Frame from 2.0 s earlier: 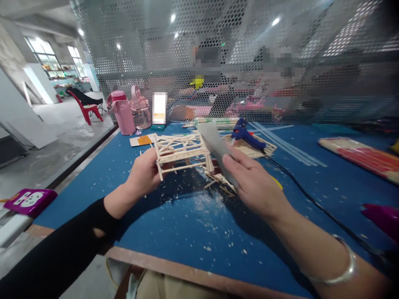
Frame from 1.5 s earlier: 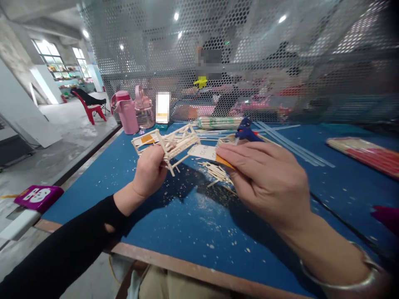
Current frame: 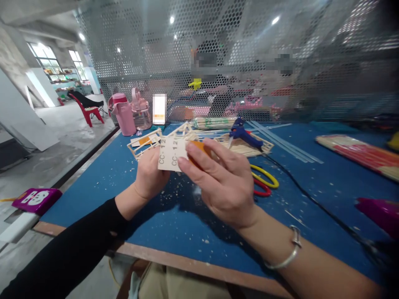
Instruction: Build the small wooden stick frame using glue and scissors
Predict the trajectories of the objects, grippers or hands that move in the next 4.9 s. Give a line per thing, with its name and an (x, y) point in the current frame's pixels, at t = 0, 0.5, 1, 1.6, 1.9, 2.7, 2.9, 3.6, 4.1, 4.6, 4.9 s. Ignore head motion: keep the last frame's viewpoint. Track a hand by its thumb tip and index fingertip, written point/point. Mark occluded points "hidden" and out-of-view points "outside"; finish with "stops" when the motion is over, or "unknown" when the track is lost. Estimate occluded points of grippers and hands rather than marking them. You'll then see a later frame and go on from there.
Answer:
small wooden stick frame: (168, 147) (177, 151) (174, 147) (169, 148) (170, 150) (172, 149) (171, 149) (173, 150) (174, 151) (174, 151) (167, 147)
piece of sandpaper with orange patch: (182, 154) (226, 126) (226, 147) (215, 152) (203, 154) (200, 164) (199, 154) (190, 173) (189, 167) (192, 184) (191, 174)
right hand: (201, 169)/(179, 157) (238, 143)/(217, 130) (235, 154)/(218, 145) (237, 154)/(211, 142) (227, 154)/(205, 152) (221, 161)/(201, 163) (225, 154)/(207, 153) (218, 168)/(198, 171) (217, 164)/(198, 167) (219, 177)/(197, 179) (213, 172)/(198, 171)

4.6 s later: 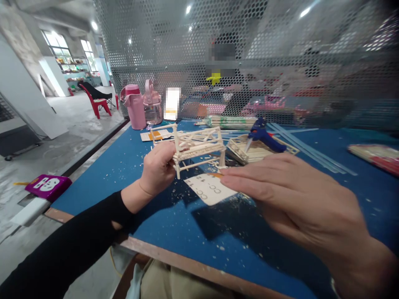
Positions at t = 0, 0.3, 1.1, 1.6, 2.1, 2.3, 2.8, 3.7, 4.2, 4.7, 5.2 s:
small wooden stick frame: (192, 149) (184, 144) (185, 146) (187, 147) (189, 148) (190, 150) (194, 157) (202, 162) (204, 168) (197, 169) (187, 152)
piece of sandpaper with orange patch: (213, 187) (208, 175) (212, 183) stops
left hand: (178, 154)/(187, 150) (172, 150)/(184, 145) (182, 155)/(187, 160) (183, 154)/(189, 160) (191, 159)/(193, 161) (196, 163)/(196, 163) (193, 163)/(200, 162) (197, 170)/(202, 169) (207, 173)/(207, 167) (200, 173)/(200, 177) (194, 161)/(189, 162)
right hand: (247, 183)/(221, 182) (235, 175)/(217, 173) (194, 165)/(184, 167) (201, 171)/(192, 174) (188, 172)/(187, 165) (193, 170)/(190, 173) (220, 149)/(220, 153) (268, 124)/(252, 141) (219, 162)/(211, 151) (211, 158)/(212, 167) (195, 169)/(204, 166)

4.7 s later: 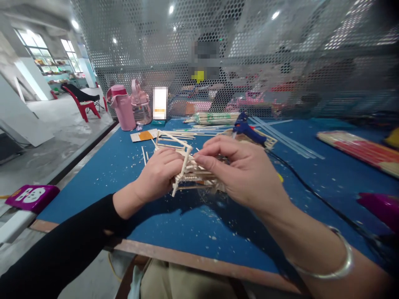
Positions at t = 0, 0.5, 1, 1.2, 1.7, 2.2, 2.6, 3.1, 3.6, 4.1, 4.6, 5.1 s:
small wooden stick frame: (186, 164) (175, 149) (173, 148) (172, 148) (180, 157) (180, 158) (179, 157) (186, 159) (192, 146) (189, 151) stops
left hand: (188, 168)/(189, 172) (182, 158)/(178, 159) (184, 161)/(182, 165) (184, 161)/(182, 166) (185, 161)/(184, 164) (192, 168)/(188, 174) (190, 167)/(185, 171) (189, 164)/(188, 163) (174, 161)/(178, 136) (181, 152)/(183, 154) (174, 152)/(176, 150) (170, 152)/(174, 152)
right hand: (196, 153)/(198, 162) (183, 165)/(190, 162) (187, 163)/(187, 168) (188, 167)/(188, 175) (194, 159)/(192, 154) (200, 161)/(192, 168) (191, 162)/(191, 163) (233, 131)/(227, 133) (197, 152)/(200, 149) (189, 156)/(193, 152) (187, 158)/(191, 153) (189, 155)/(195, 152)

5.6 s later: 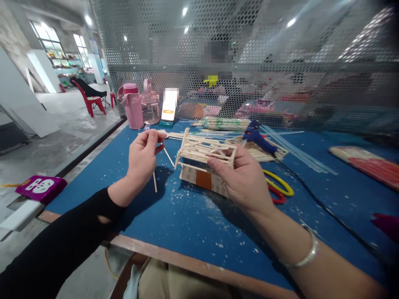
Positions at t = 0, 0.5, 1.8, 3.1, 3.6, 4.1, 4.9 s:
small wooden stick frame: (204, 153) (199, 157) (197, 158) (195, 157) (193, 154) stops
left hand: (163, 129)/(167, 137) (194, 158)/(192, 149) (195, 160)/(194, 153) (195, 163)/(194, 156) (194, 162)/(192, 154) (192, 159)/(191, 152) (194, 162)/(193, 154)
right hand: (204, 157)/(212, 155) (211, 154)/(212, 156) (222, 150)/(218, 160) (213, 160)/(211, 161) (214, 157)/(213, 160) (228, 147)/(230, 147) (212, 157)/(209, 156)

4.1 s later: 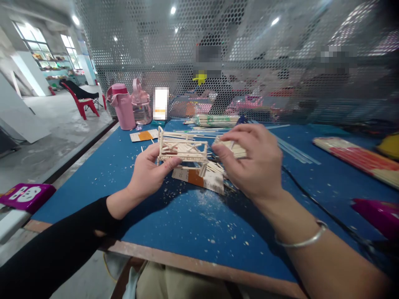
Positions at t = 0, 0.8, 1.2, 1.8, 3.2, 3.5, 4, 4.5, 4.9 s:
small wooden stick frame: (182, 153) (182, 151) (185, 147) (188, 147) (182, 147) (186, 148) (181, 145) (187, 150) (190, 153)
left hand: (181, 157)/(181, 150) (183, 160)/(182, 152) (185, 155)/(183, 148) (187, 155)/(185, 148) (180, 150)/(178, 145) (183, 153)/(182, 146) (181, 149)/(179, 144) (185, 154)/(184, 149) (193, 167)/(194, 158)
right hand: (216, 143)/(218, 144) (200, 154)/(198, 153) (206, 150)/(203, 152) (205, 150)/(215, 161) (207, 153)/(217, 172) (240, 133)/(247, 155) (199, 157)/(211, 174) (246, 128)/(240, 135) (209, 156)/(202, 149)

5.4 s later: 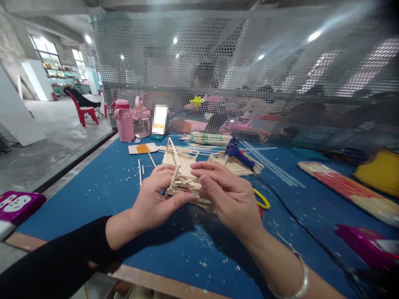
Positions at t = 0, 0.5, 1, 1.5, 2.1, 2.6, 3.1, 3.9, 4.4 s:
left hand: (196, 196)/(195, 188) (187, 181)/(186, 175) (188, 187)/(186, 181) (182, 177)/(182, 171) (185, 181)/(186, 173) (184, 180)/(183, 173) (184, 179)/(183, 172) (181, 174)/(180, 169) (182, 176)/(182, 166)
right hand: (198, 174)/(187, 176) (212, 169)/(204, 162) (204, 173)/(200, 176) (223, 160)/(219, 165) (198, 172)/(190, 163) (199, 170)/(194, 170) (200, 174)/(198, 177) (227, 157)/(225, 169) (189, 178)/(188, 172)

